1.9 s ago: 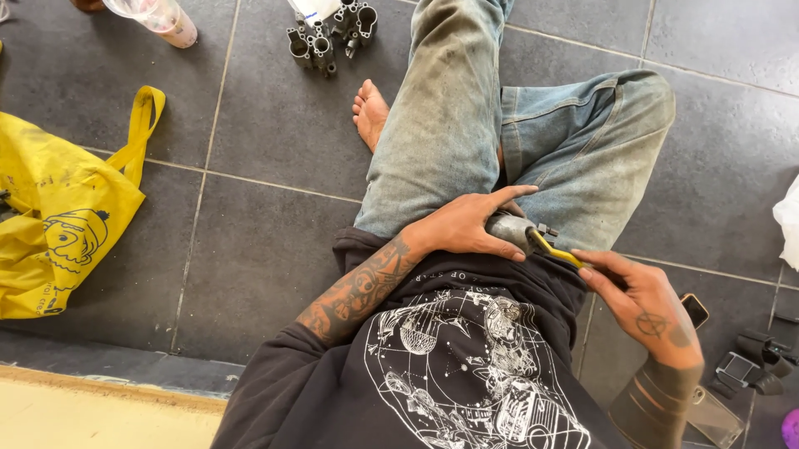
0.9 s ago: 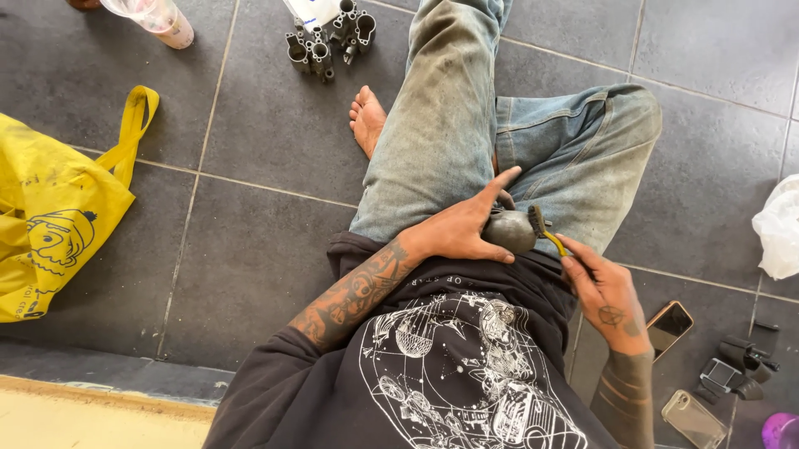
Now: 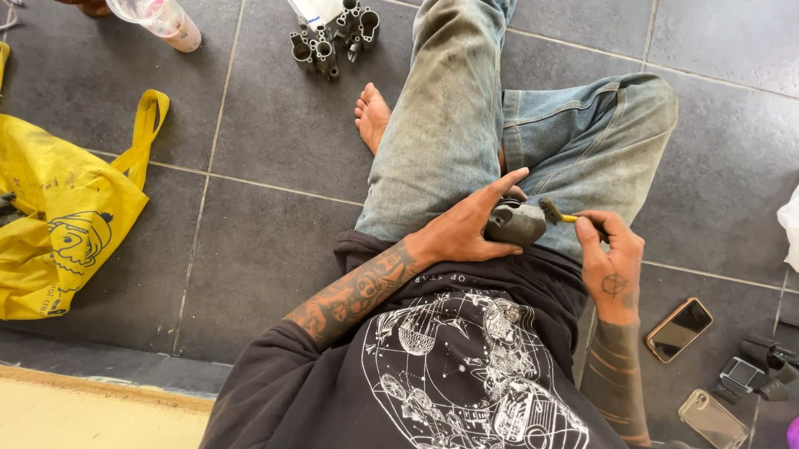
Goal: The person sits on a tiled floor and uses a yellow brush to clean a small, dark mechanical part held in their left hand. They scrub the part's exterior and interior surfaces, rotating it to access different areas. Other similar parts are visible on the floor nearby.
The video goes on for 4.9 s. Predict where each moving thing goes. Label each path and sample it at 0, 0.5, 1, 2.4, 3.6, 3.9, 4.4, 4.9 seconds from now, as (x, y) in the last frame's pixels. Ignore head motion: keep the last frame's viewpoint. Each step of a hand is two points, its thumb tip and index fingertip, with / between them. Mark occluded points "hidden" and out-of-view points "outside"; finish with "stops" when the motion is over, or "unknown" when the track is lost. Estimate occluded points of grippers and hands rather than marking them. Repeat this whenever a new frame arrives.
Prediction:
dark metal mechanical part: (516, 223) (511, 218) (510, 212) (496, 210) (493, 208) (486, 216) (496, 216) (491, 225)
yellow-handled brush: (582, 222) (580, 229) (580, 221) (545, 215) (559, 220) (543, 241) (614, 221) (600, 222)
left hand: (518, 250)/(525, 166) (519, 246)/(513, 165) (516, 241)/(494, 157) (494, 185)/(512, 168) (492, 184)/(505, 169) (494, 198)/(507, 179) (511, 202)/(517, 184) (501, 196)/(521, 191)
right hand: (583, 219)/(578, 215) (570, 222)/(573, 229) (575, 213)/(574, 218) (544, 207)/(541, 211) (552, 216)/(562, 220) (542, 223)/(551, 256) (573, 208)/(591, 212) (563, 218)/(577, 216)

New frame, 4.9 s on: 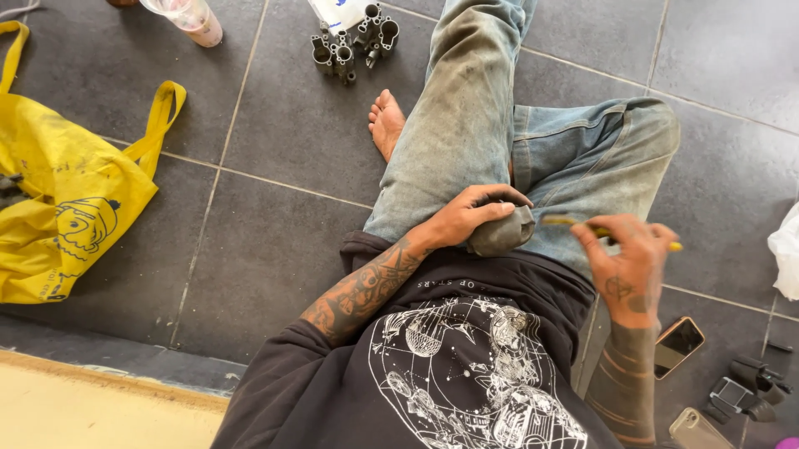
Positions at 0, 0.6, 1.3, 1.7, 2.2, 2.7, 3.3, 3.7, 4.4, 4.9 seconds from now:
dark metal mechanical part: (502, 229) (495, 220) (490, 211) (492, 212) (505, 221) (507, 224) (505, 219) (504, 231) (505, 221) (502, 224)
yellow-handled brush: (607, 232) (583, 223) (563, 213) (540, 229) (563, 248) (562, 252) (561, 247) (557, 265) (618, 229) (582, 253)
left hand: (513, 201)/(533, 198) (497, 191)/(519, 186) (486, 181)/(503, 177) (489, 183)/(498, 171) (516, 204)/(522, 185) (519, 208)/(527, 189) (522, 209)/(522, 179) (522, 231)/(533, 193) (522, 208)/(524, 203) (523, 213)/(527, 192)
right hand: (571, 227)/(584, 226) (576, 210)/(573, 218) (561, 204)/(554, 206) (533, 218)/(529, 229) (560, 241)/(556, 249) (555, 245)/(554, 249) (554, 242)/(559, 246) (549, 246)/(550, 275) (579, 209)/(590, 214) (559, 237)/(560, 244)

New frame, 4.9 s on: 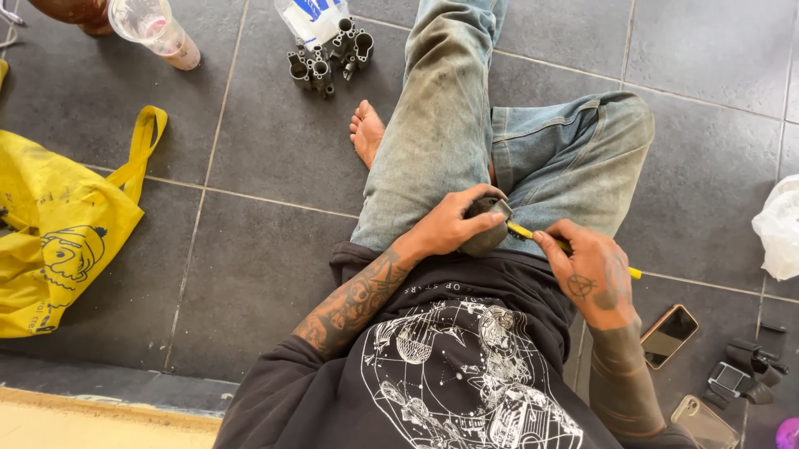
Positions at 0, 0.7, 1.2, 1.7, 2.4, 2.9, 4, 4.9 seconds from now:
dark metal mechanical part: (486, 226) (484, 230) (489, 233) (488, 227) (473, 214) (487, 234) (493, 223) (494, 223)
yellow-handled brush: (566, 249) (570, 236) (613, 206) (572, 244) (548, 238) (539, 264) (546, 203) (538, 195)
left hand: (504, 214)/(508, 193) (503, 215)/(511, 200) (502, 221)/(511, 213) (504, 217)/(507, 196) (471, 202)/(487, 171) (498, 247)/(511, 208) (507, 262)/(512, 172) (508, 261)/(506, 168)
right hand: (541, 235)/(543, 242) (534, 232)/(544, 233) (577, 193)/(584, 203) (532, 231)/(547, 238) (545, 227)/(544, 239) (535, 252)/(537, 270) (506, 218)/(513, 215) (498, 212)/(508, 209)

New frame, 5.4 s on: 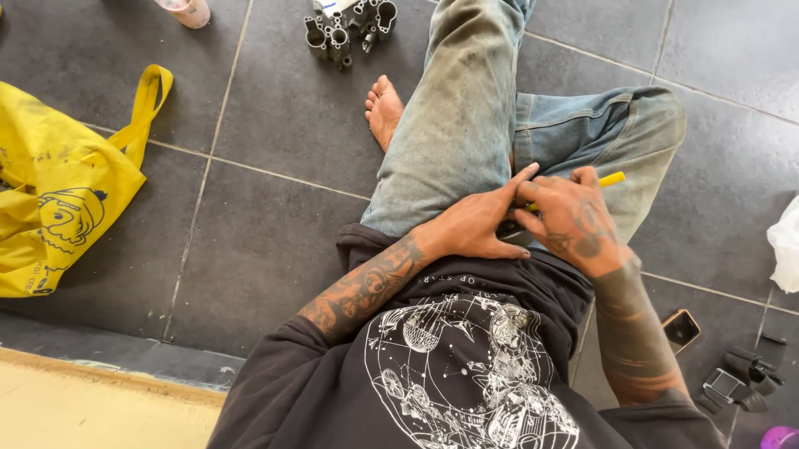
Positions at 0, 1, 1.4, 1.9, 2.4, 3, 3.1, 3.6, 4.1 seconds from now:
dark metal mechanical part: (514, 222) (528, 234) (532, 234) (534, 222) (531, 231) (519, 212) stops
yellow-handled brush: (562, 197) (603, 230) (565, 226) (580, 239) (583, 241) (583, 247) (587, 253) (592, 245) (595, 226)
left hand: (528, 254)/(536, 162) (534, 256)/(557, 221) (538, 262)/(557, 210) (523, 251)/(529, 180) (513, 241)/(537, 200) (513, 233)/(527, 193) (515, 229)/(526, 190) (519, 212)/(520, 180) (523, 215)/(526, 195)
right hand: (512, 217)/(527, 207) (592, 231)/(576, 213) (531, 229)/(537, 213) (564, 229)/(557, 205) (564, 229)/(551, 202) (552, 233)/(553, 226) (549, 237)/(548, 230) (563, 229)/(567, 225) (566, 213)/(570, 210)

